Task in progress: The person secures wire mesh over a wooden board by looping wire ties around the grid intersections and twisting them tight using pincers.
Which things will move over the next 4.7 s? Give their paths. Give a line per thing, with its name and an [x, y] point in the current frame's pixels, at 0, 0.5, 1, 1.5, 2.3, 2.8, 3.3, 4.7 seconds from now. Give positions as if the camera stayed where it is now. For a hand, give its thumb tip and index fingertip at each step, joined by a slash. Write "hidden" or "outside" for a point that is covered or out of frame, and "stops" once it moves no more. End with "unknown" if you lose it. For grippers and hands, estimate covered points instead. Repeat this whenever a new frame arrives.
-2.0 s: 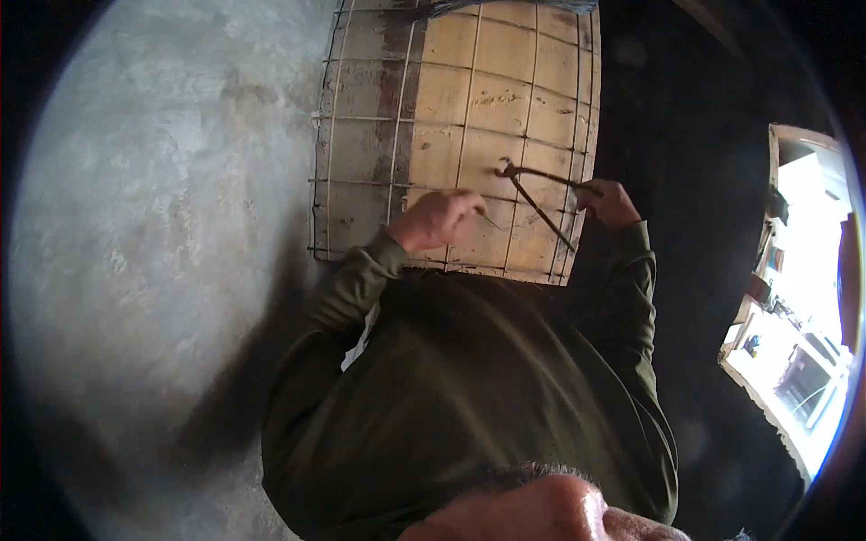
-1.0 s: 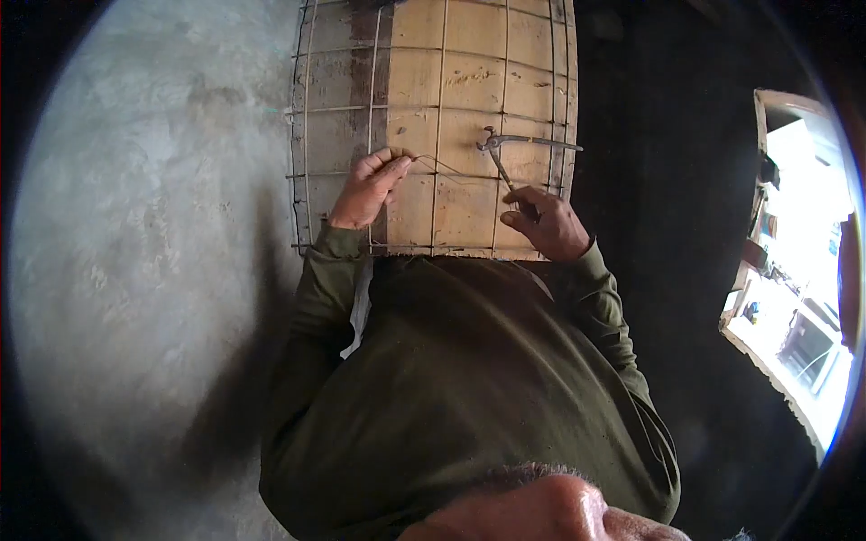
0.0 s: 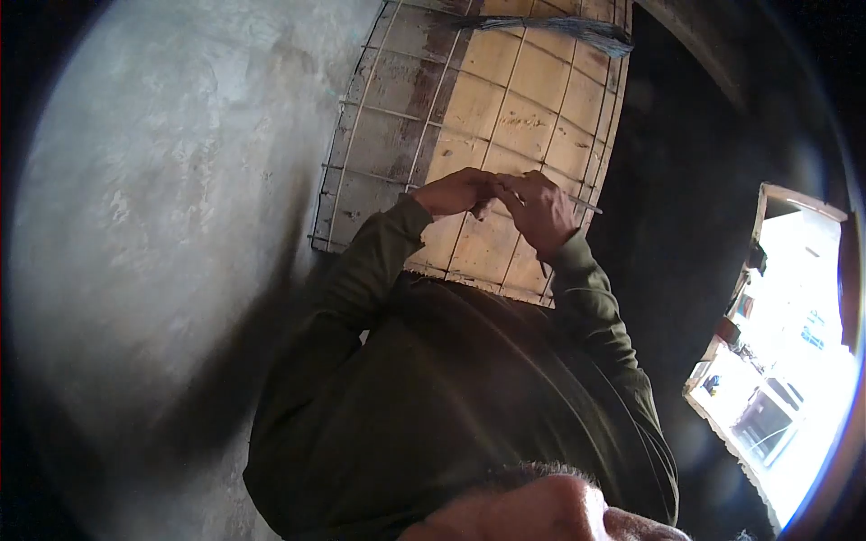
thin wire tie: [498, 177] [501, 168] [512, 141] [503, 139] [494, 140] [494, 143] [484, 155] [496, 137]
left hand: [497, 186]/[504, 196] [493, 174]/[491, 178] [473, 152]/[468, 147] [477, 153]/[471, 143] [478, 147]/[478, 141] [486, 144]/[485, 138] [484, 148]/[477, 129] [490, 142]/[476, 129]
right hand: [509, 189]/[509, 182] [515, 162]/[512, 163] [540, 129]/[538, 130] [520, 125]/[518, 126] [508, 132]/[513, 135] [502, 144]/[501, 146] [491, 169]/[490, 168] [509, 125]/[516, 120]

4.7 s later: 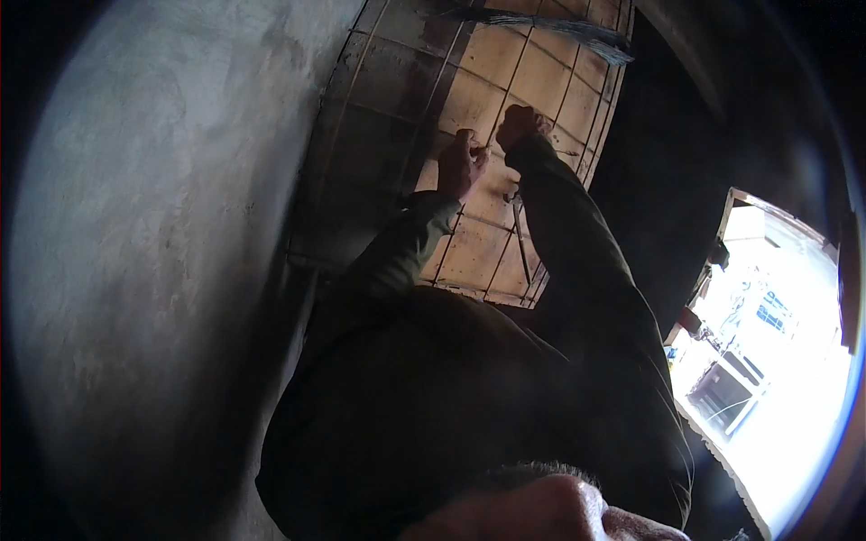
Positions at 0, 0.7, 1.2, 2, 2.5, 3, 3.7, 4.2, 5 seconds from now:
metal pincers: [520, 219] [520, 219] [520, 219] [532, 215] [533, 206] [702, 223] [537, 162] stops
thin wire tie: [490, 142] [515, 151] [500, 167] [495, 167] stops
left hand: [486, 151]/[473, 136] [488, 153]/[479, 140] [493, 160]/[480, 151] [506, 189]/[499, 194] [502, 191]/[493, 191] [502, 194]/[496, 192] [503, 193]/[494, 195] [507, 194]/[498, 193] [510, 195]/[499, 194]
right hand: [501, 128]/[509, 123] [558, 137]/[555, 135] [537, 220]/[536, 215] [527, 231]/[551, 196] [541, 205]/[547, 208] [750, 237]/[729, 186] [543, 175]/[527, 153] [539, 162]/[522, 143] [526, 159]/[534, 145]

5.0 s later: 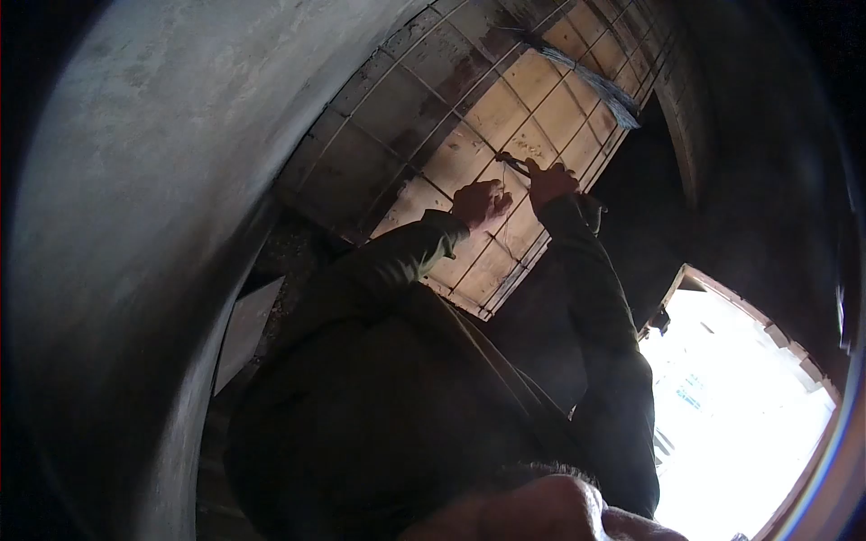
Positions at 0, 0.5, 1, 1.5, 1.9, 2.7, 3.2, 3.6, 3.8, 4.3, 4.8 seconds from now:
left hand: [510, 199]/[498, 197] [510, 195]/[499, 196] [515, 200]/[522, 169] [540, 172]/[544, 161] [540, 180]/[542, 169] [551, 183]/[555, 168] [556, 174]/[557, 169] [561, 180]/[558, 170] [551, 183]/[546, 172] [542, 184]/[550, 174] [502, 147]/[506, 140]
right hand: [534, 173]/[542, 165] [531, 184]/[542, 180] [520, 192]/[538, 199] [557, 193]/[576, 173] [558, 199]/[566, 185] [565, 191]/[569, 183] [577, 189]/[580, 173] [561, 196]/[568, 191] [563, 198]/[569, 191] [560, 191]/[576, 191] [565, 189]/[562, 216]

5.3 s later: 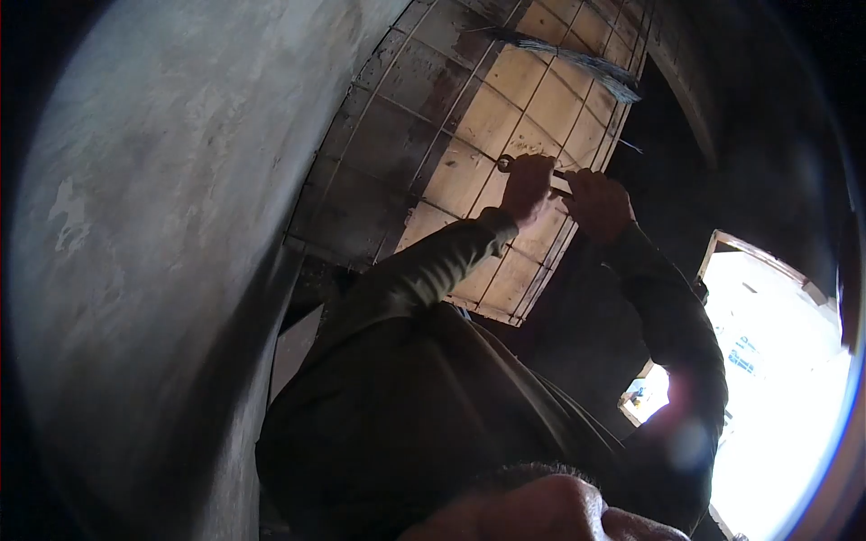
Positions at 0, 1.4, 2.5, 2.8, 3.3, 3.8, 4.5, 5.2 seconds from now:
metal pincers: [549, 179] [549, 187] [537, 221] [542, 212] [543, 201] [546, 195] [554, 174] [549, 178]
left hand: [559, 194]/[556, 166] [549, 193]/[550, 183] [521, 222]/[525, 212] [521, 223]/[526, 214] [524, 227]/[529, 218] [529, 227]/[532, 211] [557, 175]/[556, 164] [554, 183]/[553, 171]
right hand: [567, 201]/[570, 177] [569, 208]/[577, 181] [551, 248]/[546, 235] [559, 239]/[551, 226] [559, 228]/[560, 211] [565, 218]/[562, 199] [586, 188]/[581, 164] [561, 190]/[576, 180]

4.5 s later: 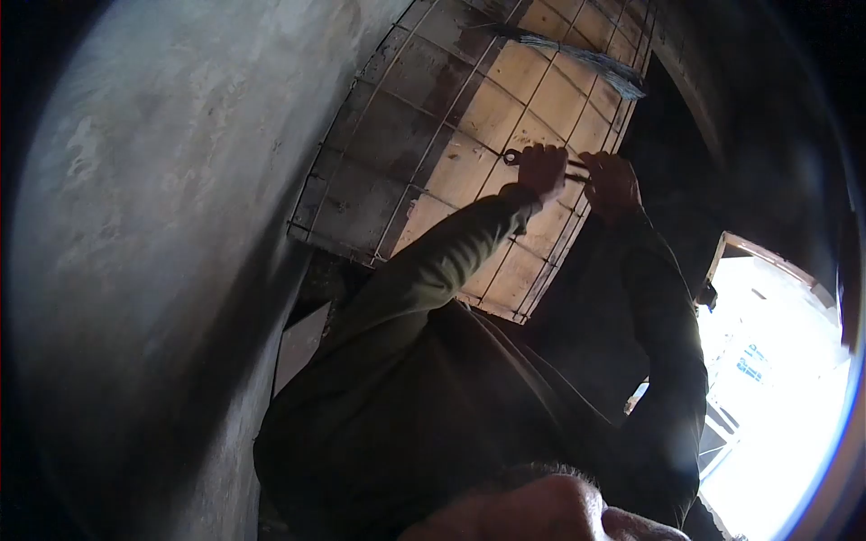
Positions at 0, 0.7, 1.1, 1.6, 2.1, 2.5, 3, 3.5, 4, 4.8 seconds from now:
metal pincers: [556, 166] [551, 170] [548, 182] [550, 181] [551, 184] [557, 181] [551, 180] [543, 184] stops
left hand: [559, 168]/[559, 157] [557, 176]/[555, 163] [556, 183]/[559, 174] [558, 188]/[565, 171] [567, 202]/[571, 180] [558, 201]/[566, 176] [558, 188]/[574, 167] [516, 172]/[519, 187] [536, 166]/[547, 185] [509, 185]/[521, 201]
right hand: [588, 180]/[583, 155] [563, 182]/[578, 171] [558, 189]/[566, 221] [567, 198]/[566, 193] [567, 213]/[568, 208] [573, 198]/[579, 191] [569, 206]/[580, 201] [561, 206]/[572, 198] [566, 192]/[572, 219] [567, 208]/[565, 204]

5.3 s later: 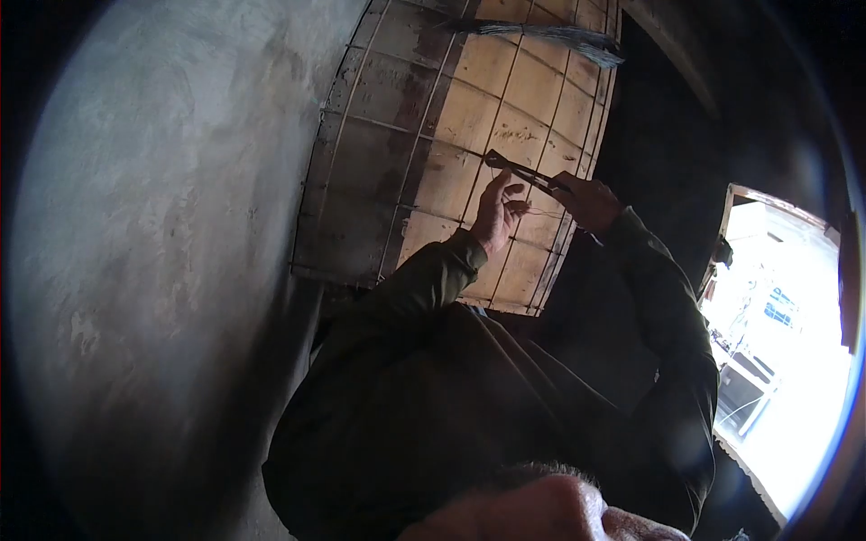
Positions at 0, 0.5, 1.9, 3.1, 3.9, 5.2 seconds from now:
metal pincers: [529, 176] [535, 173] [536, 166] [486, 227] [386, 305] [405, 254]
left hand: [502, 172]/[514, 177] [516, 159]/[528, 169] [505, 137]/[518, 145] [497, 197]/[501, 203] [380, 269]/[388, 268] [428, 230]/[421, 250]
right hand: [557, 192]/[557, 188] [557, 194]/[560, 178] [558, 187]/[565, 173] [548, 217]/[551, 204] [507, 168]/[509, 164] [501, 165]/[505, 161]

